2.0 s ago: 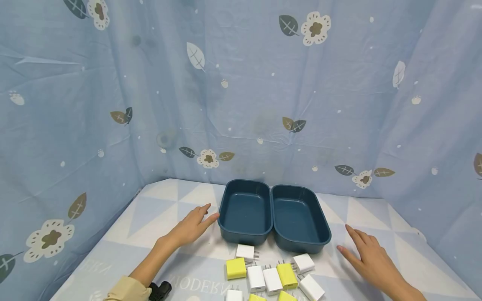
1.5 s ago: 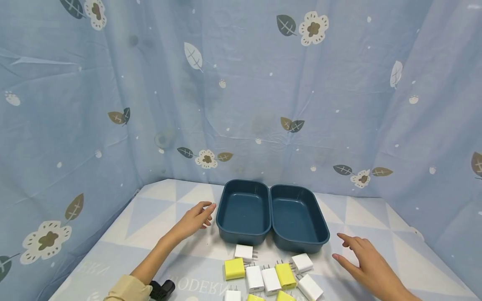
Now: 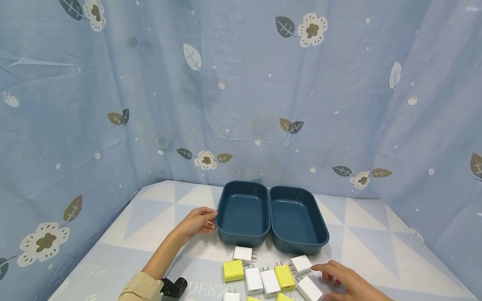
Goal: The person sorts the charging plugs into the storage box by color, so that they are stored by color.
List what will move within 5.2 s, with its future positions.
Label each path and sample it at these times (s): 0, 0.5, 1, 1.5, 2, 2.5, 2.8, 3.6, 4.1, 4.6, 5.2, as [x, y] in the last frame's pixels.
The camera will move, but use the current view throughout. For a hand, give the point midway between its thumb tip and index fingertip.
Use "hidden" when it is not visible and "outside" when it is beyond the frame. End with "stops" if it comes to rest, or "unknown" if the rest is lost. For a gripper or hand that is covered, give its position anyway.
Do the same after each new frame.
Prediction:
white charging plug: [310, 289] [310, 289] [310, 289] [309, 290] [310, 290] [312, 290] [312, 289] [316, 281] [317, 269] [311, 255] [289, 237]
right hand: [314, 283] [310, 283] [307, 285] [306, 287] [307, 287] [310, 287] [312, 287] [317, 278] [319, 268] [314, 254] [291, 236]

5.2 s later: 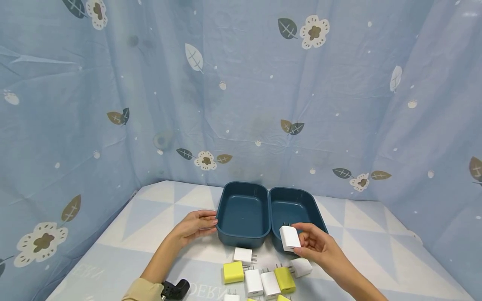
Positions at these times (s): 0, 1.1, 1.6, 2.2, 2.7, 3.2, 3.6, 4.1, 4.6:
white charging plug: [290, 238] [262, 219] [250, 218] [238, 219] [232, 223] [228, 223] stops
right hand: [292, 237] [262, 220] [250, 218] [238, 219] [232, 224] [229, 224] [230, 222] [240, 216] [263, 230]

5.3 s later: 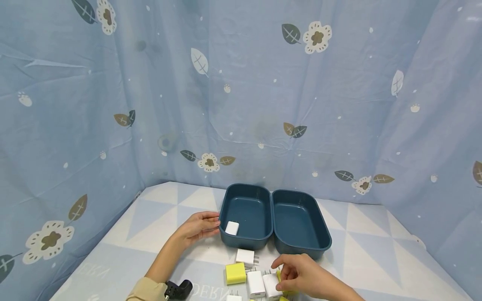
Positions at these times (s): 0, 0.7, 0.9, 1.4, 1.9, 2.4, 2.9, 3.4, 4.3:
white charging plug: [271, 285] [272, 285] [271, 285] [270, 281] [271, 269] [268, 246] [257, 226] [248, 223] [245, 231]
right hand: [272, 279] [269, 288] [268, 289] [267, 284] [269, 272] [266, 248] [255, 226] [246, 222] [244, 225]

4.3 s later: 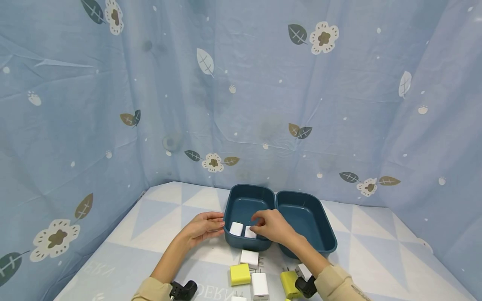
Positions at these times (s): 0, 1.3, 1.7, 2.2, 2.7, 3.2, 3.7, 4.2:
right hand: [248, 226] [257, 255] [261, 272] [261, 283] [260, 287] [260, 287] [262, 285] [265, 281]

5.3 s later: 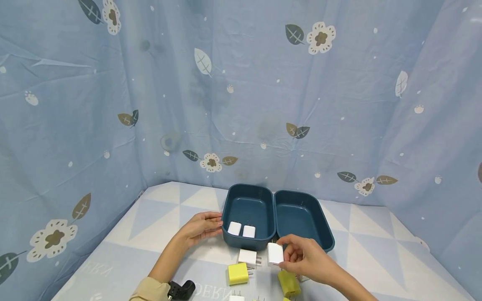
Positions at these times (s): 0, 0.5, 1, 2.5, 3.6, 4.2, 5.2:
white charging plug: [275, 254] [273, 239] [269, 227] [261, 233] stops
right hand: [275, 256] [274, 241] [269, 228] [266, 224] [243, 282] outside outside

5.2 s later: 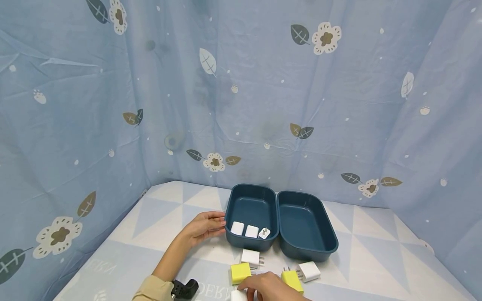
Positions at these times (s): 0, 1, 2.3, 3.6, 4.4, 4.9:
white charging plug: [239, 296] [250, 246] [247, 224] [243, 212] [242, 211] [239, 214]
right hand: outside [248, 248] [245, 225] [242, 212] stops

